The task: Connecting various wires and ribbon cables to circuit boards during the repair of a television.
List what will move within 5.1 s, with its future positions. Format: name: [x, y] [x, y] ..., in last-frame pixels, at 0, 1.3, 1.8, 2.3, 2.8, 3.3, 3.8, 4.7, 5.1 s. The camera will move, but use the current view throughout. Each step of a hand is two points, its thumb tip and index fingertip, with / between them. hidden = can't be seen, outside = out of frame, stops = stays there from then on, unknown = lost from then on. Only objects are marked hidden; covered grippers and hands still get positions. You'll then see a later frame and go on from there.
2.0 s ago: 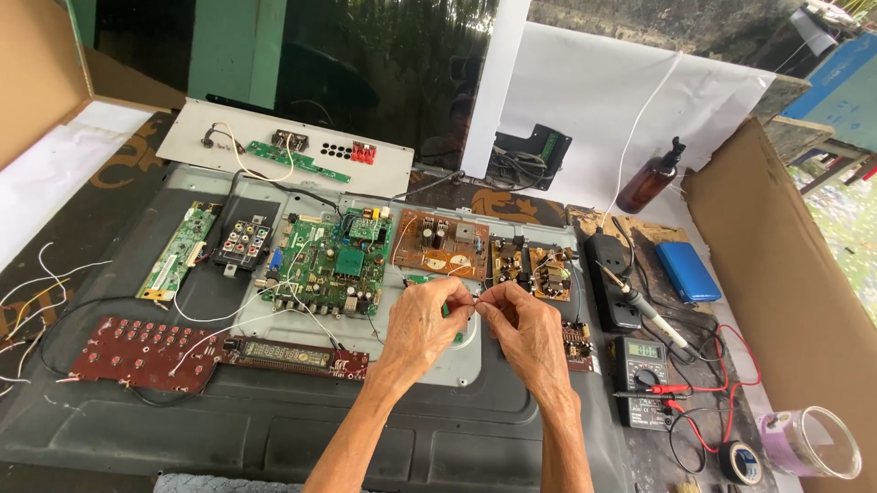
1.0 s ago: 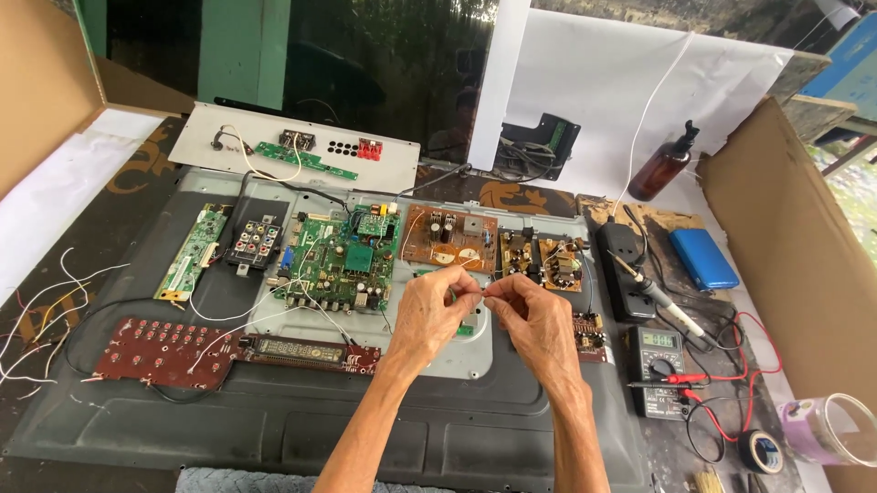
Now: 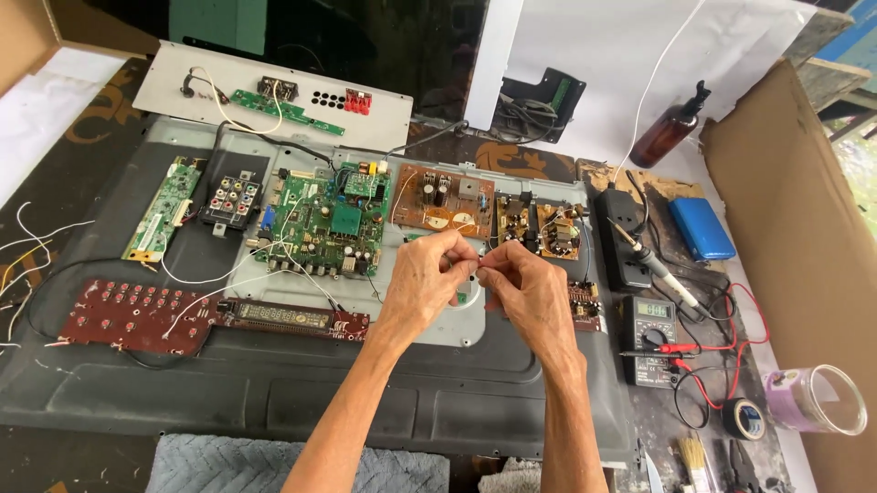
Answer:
thin red wire: hidden hidden [499, 289] [499, 289] [499, 289] [499, 289] [501, 288] [481, 274] [477, 272]
left hand: [474, 268]/[478, 265] [472, 271]/[475, 267] [458, 272]/[460, 271] [453, 276]/[447, 278] [458, 282]/[451, 285] [464, 283]/[458, 284] [465, 281]/[459, 283] [463, 267]/[471, 268] [461, 268]/[466, 267]
right hand: [480, 272]/[479, 274] [468, 280]/[475, 277] [600, 236]/[602, 234] [598, 237]/[598, 239] [620, 275]/[618, 266] [523, 296]/[534, 259] [530, 286]/[535, 265] [468, 273]/[473, 265] [469, 269]/[474, 265]

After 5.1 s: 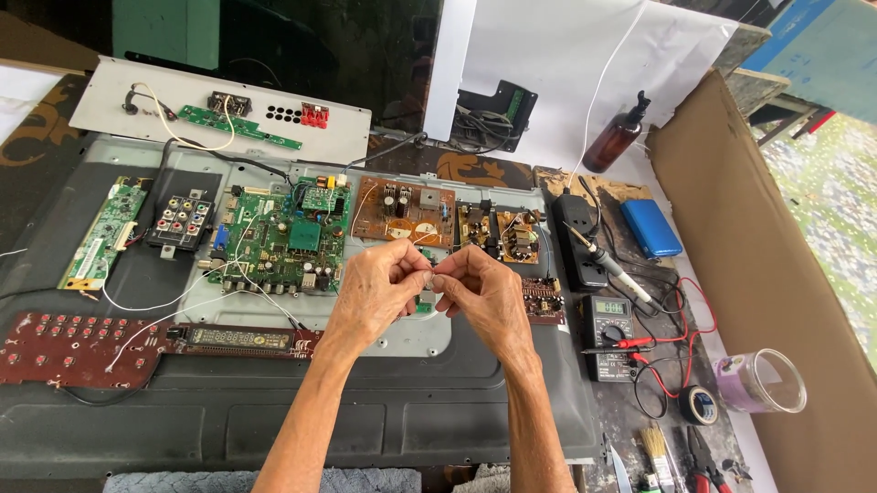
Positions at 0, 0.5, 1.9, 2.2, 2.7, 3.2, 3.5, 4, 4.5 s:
thin red and black wire lead: hidden hidden hidden hidden hidden [425, 323] [428, 322] [424, 322] [401, 321]

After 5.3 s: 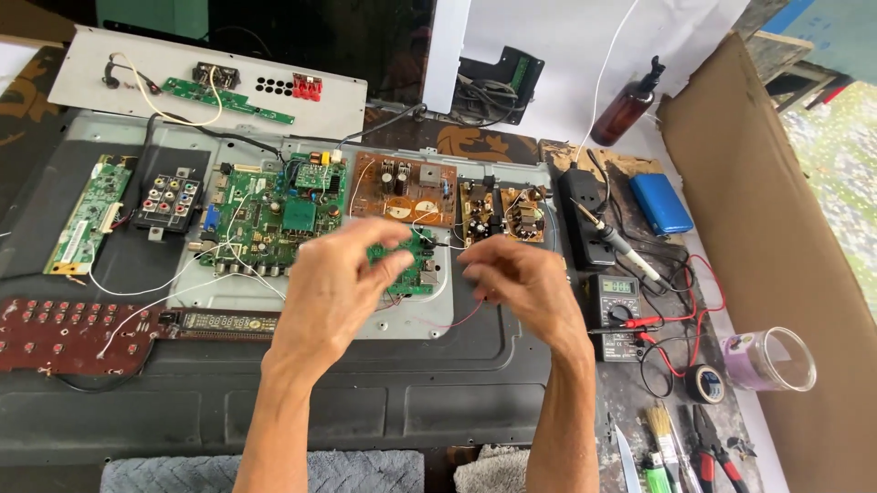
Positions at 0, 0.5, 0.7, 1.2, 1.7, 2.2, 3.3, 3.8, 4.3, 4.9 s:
left hand: [403, 257]/[410, 246] [124, 304]/[127, 276] [174, 266]/[159, 262] [394, 273]/[401, 258] [366, 267]/[367, 281] [372, 266]/[367, 287] [365, 275]/[361, 297] [395, 264]/[382, 285] [393, 256]/[385, 267] [370, 283]/[386, 273]
right hand: [468, 274]/[461, 264] [496, 239]/[494, 239] [475, 254]/[470, 250] [397, 288]/[397, 279] [415, 297]/[413, 295] [395, 308]/[398, 306] [403, 297]/[401, 296] [393, 316]/[397, 306] [401, 282]/[398, 296] [403, 275]/[401, 292]

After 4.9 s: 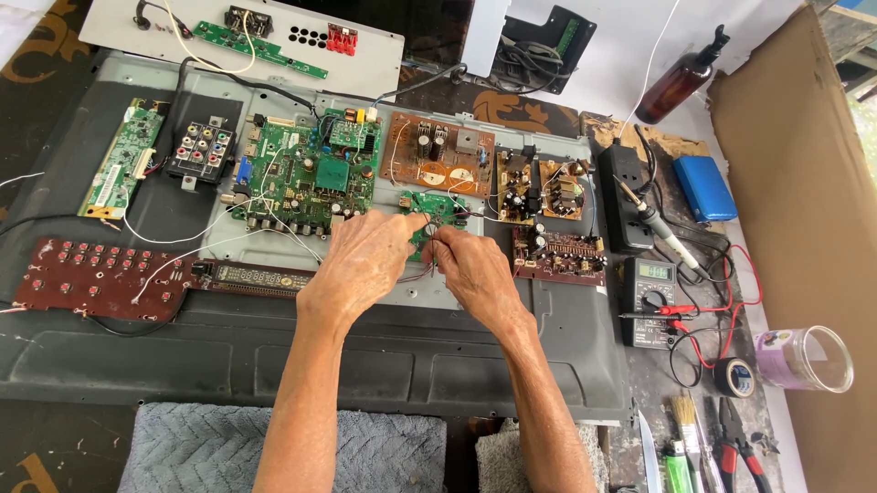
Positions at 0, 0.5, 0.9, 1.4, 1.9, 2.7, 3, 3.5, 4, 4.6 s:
thin red wire: hidden hidden hidden hidden hidden [508, 281] [494, 289] [469, 305] hidden hidden
thin red and black wire lead: [414, 278] [407, 284] [408, 278] [424, 275] [423, 272] hidden hidden [449, 289] [414, 286] [377, 283]
left hand: [404, 246]/[419, 238] [400, 248]/[427, 233] [387, 252]/[387, 271] [409, 267]/[393, 290] [404, 270]/[391, 288] [405, 279]/[387, 297] [416, 285]/[403, 301] [427, 272]/[418, 290] [460, 269]/[446, 286] [485, 272]/[469, 281]
right hand: [435, 242]/[431, 259] [427, 258]/[430, 275] [440, 237]/[431, 242] [423, 279]/[419, 274] [427, 265]/[427, 262] [408, 262]/[410, 265] [435, 250]/[432, 246] [478, 281]/[475, 276] [461, 289]/[466, 288] [474, 291]/[480, 289]

